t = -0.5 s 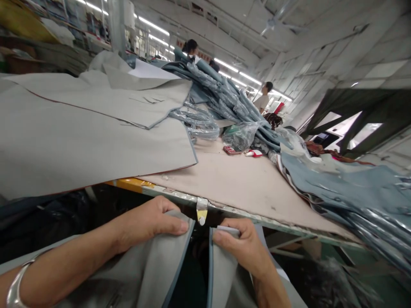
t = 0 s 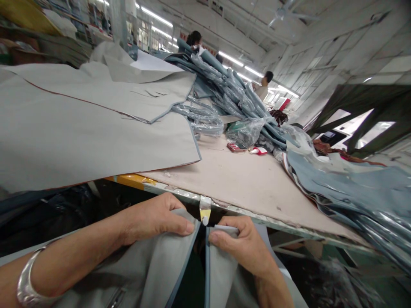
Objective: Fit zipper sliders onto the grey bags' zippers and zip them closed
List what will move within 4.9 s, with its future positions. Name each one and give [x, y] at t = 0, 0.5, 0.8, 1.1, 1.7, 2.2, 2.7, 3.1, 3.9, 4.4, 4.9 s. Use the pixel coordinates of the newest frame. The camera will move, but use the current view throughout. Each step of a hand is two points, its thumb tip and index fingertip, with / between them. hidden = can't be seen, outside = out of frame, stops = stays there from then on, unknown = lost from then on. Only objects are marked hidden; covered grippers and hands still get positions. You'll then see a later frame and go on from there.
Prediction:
grey bag with blue zipper: [173, 269] [176, 269] [176, 269] [177, 268] [177, 269] [178, 270] [181, 267] [184, 265] [184, 261] [191, 237] [197, 222]
left hand: [195, 232]/[173, 228] [198, 233]/[175, 229] [197, 232]/[176, 230] [199, 231]/[180, 229] [200, 229]/[178, 227] [201, 226]/[179, 224] [202, 226]/[179, 224] [204, 221]/[179, 222] [205, 217]/[186, 226] [222, 174]/[207, 178] [254, 124]/[241, 122]
right hand: [210, 235]/[220, 245] [209, 233]/[221, 245] [209, 232]/[220, 243] [210, 231]/[221, 242] [209, 227]/[218, 238] [209, 225]/[217, 237] [211, 220]/[219, 236] [211, 217]/[218, 233] [216, 223]/[228, 238] [229, 182]/[234, 193] [263, 133]/[265, 141]

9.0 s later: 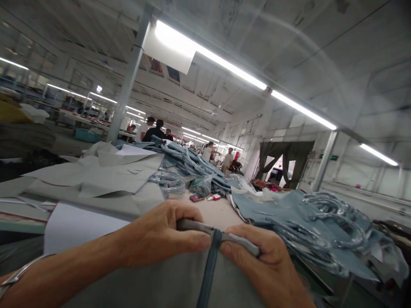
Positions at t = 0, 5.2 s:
grey bag with blue zipper: [193, 281] [109, 202]
left hand: [211, 241]/[195, 245] [151, 249]/[139, 255]

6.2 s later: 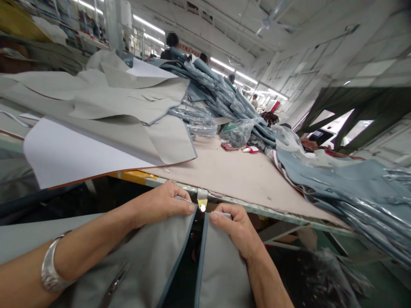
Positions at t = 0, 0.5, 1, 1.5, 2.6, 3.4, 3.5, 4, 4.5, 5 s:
grey bag with blue zipper: [167, 258] [172, 256] [173, 254] [174, 254] [176, 247] stops
right hand: [210, 215]/[217, 226] [209, 214]/[216, 225] [207, 212]/[215, 223] [205, 210]/[212, 221] [206, 205]/[212, 216] [205, 208]/[213, 219] [206, 207]/[213, 218] [207, 203]/[213, 216] [205, 215]/[211, 222] [204, 213]/[209, 217]

